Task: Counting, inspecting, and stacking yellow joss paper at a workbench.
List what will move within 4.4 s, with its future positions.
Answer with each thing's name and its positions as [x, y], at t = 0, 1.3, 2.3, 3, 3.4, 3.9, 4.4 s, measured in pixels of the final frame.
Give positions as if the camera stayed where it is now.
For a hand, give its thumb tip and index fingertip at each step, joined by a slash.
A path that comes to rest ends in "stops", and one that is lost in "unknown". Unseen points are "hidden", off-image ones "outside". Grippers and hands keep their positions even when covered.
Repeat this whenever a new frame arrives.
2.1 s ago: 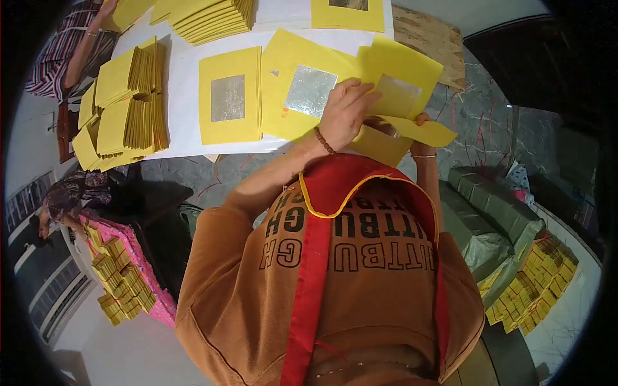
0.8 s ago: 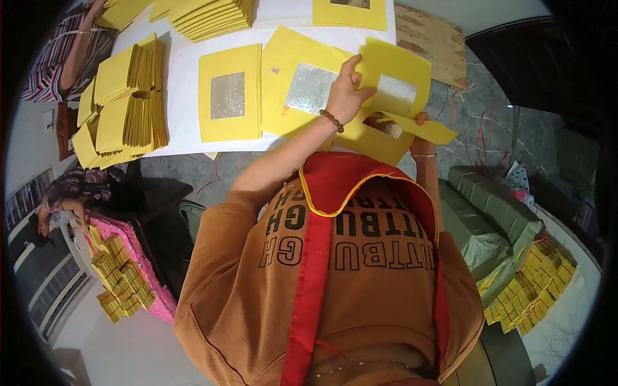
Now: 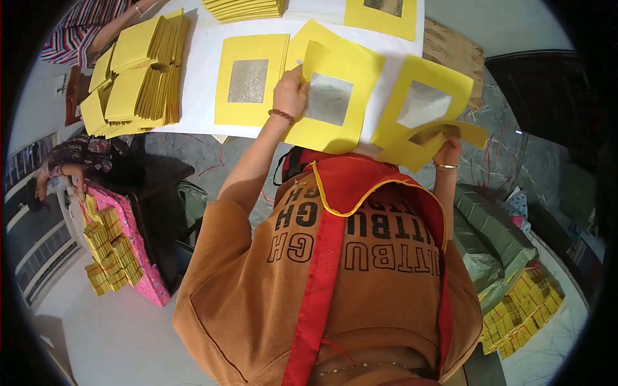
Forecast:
thin stack of silver-foil yellow joss paper: [249, 81] [249, 81] [248, 95] [268, 86] [325, 80] [326, 81] [333, 72]
loose silver-foil yellow sheets: [326, 97] [330, 83] [237, 97] hidden hidden hidden hidden
small bunch of gold-foil yellow sheets: [426, 121] [428, 102] [387, 12] hidden hidden hidden hidden
left hand: [307, 85]/[303, 67] [311, 74]/[304, 60] [218, 97]/[213, 82] [248, 73]/[242, 62] [279, 82]/[291, 60] [276, 99]/[269, 64] [292, 86]/[272, 44]
right hand: [446, 137]/[443, 120] [445, 118]/[446, 102] [410, 11]/[417, 4] [288, 85]/[307, 67] [348, 74]/[348, 58] [369, 85]/[367, 72] [367, 85]/[369, 59]

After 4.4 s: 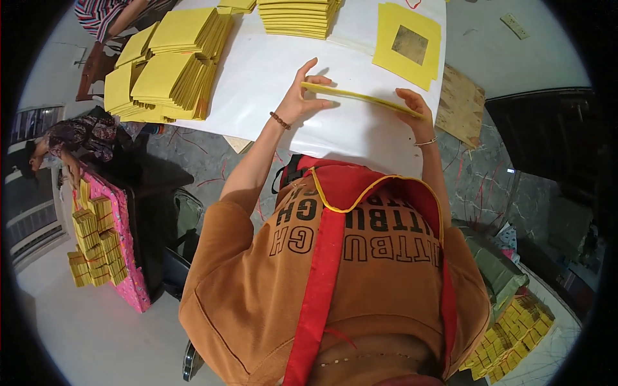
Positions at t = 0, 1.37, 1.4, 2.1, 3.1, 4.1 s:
thin stack of silver-foil yellow joss paper: [362, 98] [364, 106] [362, 109] [352, 114] [351, 109] [347, 109]
left hand: [329, 104]/[317, 62] [321, 112]/[331, 82] [324, 115]/[336, 94] [332, 127]/[333, 121] [335, 104]/[326, 85] [348, 114]/[350, 92]
right hand: [392, 113]/[397, 91] [381, 114]/[378, 112] [380, 116]/[377, 114] [379, 132]/[380, 127] [374, 120]/[380, 110] [341, 125]/[352, 104]

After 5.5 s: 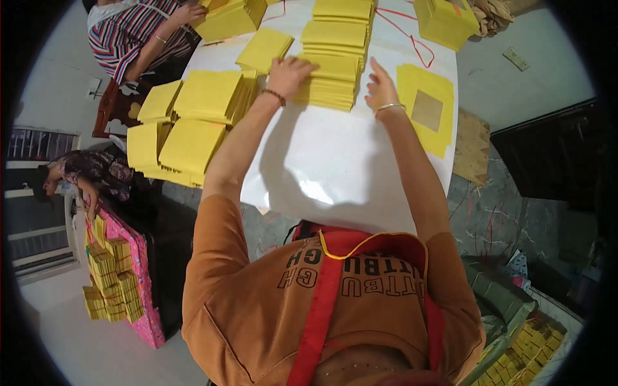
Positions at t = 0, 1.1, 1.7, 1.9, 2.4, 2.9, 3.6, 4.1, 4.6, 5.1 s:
thick stack of folded yellow paper: [326, 85] [335, 95] [356, 144] [356, 141] [381, 143] [373, 147] [366, 149] [360, 150] [357, 150] [350, 149]
left hand: [301, 74]/[316, 64] [315, 89]/[315, 88] [330, 157]/[315, 105] [335, 163]/[329, 112] [335, 129]/[337, 104] [338, 129]/[336, 105] [338, 131]/[334, 111] [340, 133]/[329, 115] [345, 134]/[324, 114] [345, 138]/[320, 113]
right hand: [370, 66]/[372, 65] [353, 106]/[366, 94] [366, 176]/[389, 132] [366, 167]/[386, 132] [385, 153]/[368, 142] [380, 155]/[359, 145] [378, 159]/[355, 149] [367, 159]/[350, 149] [371, 157]/[352, 149] [373, 158]/[351, 148]

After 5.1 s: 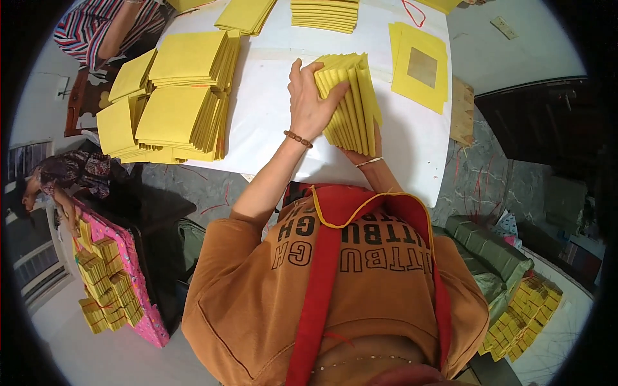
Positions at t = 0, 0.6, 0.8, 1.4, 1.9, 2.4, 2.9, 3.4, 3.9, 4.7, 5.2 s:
thick stack of folded yellow paper: [349, 102] [359, 85] [375, 96] [361, 68] [310, 30] [377, 69] [390, 3] [387, 2] outside [388, 2] [388, 2]
small bundle of folded yellow paper: hidden hidden hidden [374, 115] [362, 129] [363, 133] [364, 134] [371, 135] [375, 135] [386, 97] [363, 69]
left hand: [346, 88]/[316, 65] [352, 78]/[319, 45] [378, 98]/[381, 63] [360, 69]/[341, 29] [287, 15]/[255, 4] [354, 51]/[356, 50] outside outside outside/[347, 7] [356, 27]/[327, 14] [337, 64]/[318, 49]
right hand: [372, 112]/[347, 103] [374, 108]/[354, 99] [373, 106]/[346, 96] [376, 116]/[359, 110] [372, 129]/[385, 122] [368, 128]/[382, 118] [367, 131]/[379, 124] [369, 133]/[379, 126] [369, 132]/[381, 126] [393, 102]/[396, 97] [391, 85]/[391, 81]

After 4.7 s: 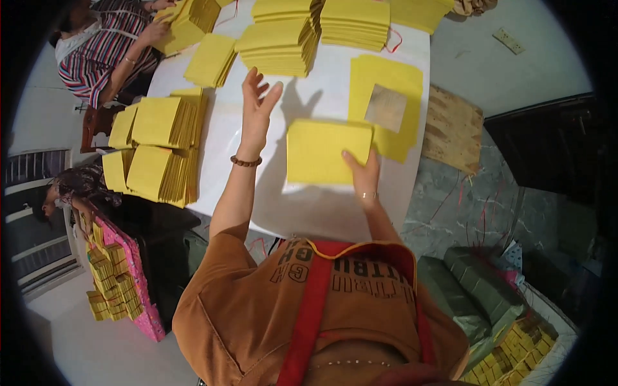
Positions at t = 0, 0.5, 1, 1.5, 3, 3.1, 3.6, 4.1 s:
thin pile of gold-foil yellow joss paper: [386, 107] [386, 107] [387, 106] [382, 107] [362, 163] [359, 155] [349, 183] [348, 148]
small bundle of folded yellow paper: [328, 152] [306, 124] [275, 96] [270, 99] stops
left hand: [281, 87]/[260, 72] [286, 117]/[273, 98] [256, 91]/[238, 76] [356, 115]/[341, 95] [325, 170]/[328, 130] [324, 167]/[324, 130] [317, 162]/[317, 157] [315, 159]/[308, 129]
right hand: [344, 153]/[352, 146] [340, 137]/[346, 129] [407, 128]/[411, 123] [398, 120]/[415, 107] [394, 179]/[417, 146] [388, 180]/[416, 147] [388, 181]/[405, 157] [378, 164]/[399, 138]

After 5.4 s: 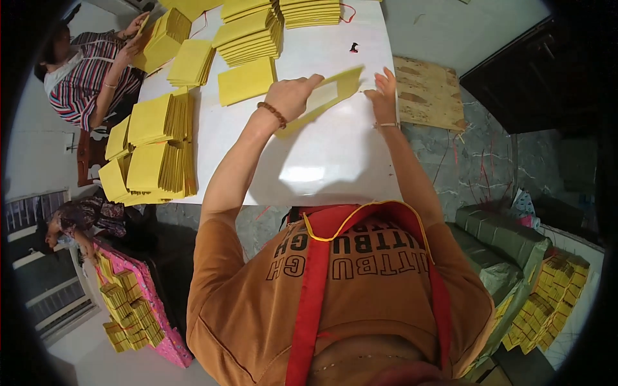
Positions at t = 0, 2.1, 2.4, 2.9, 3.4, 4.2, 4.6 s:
thin pile of gold-foil yellow joss paper: [322, 98] [360, 85] stops
tall block of foil joss paper with orange stripe: hidden outside outside outside outside [322, 67] [311, 151]
left hand: [304, 96]/[319, 82] outside outside outside outside [291, 66]/[276, 43] [294, 184]/[280, 149]
right hand: [363, 90]/[379, 72] [391, 1]/[377, 8] outside outside outside [391, 66]/[357, 66] [363, 149]/[342, 153]

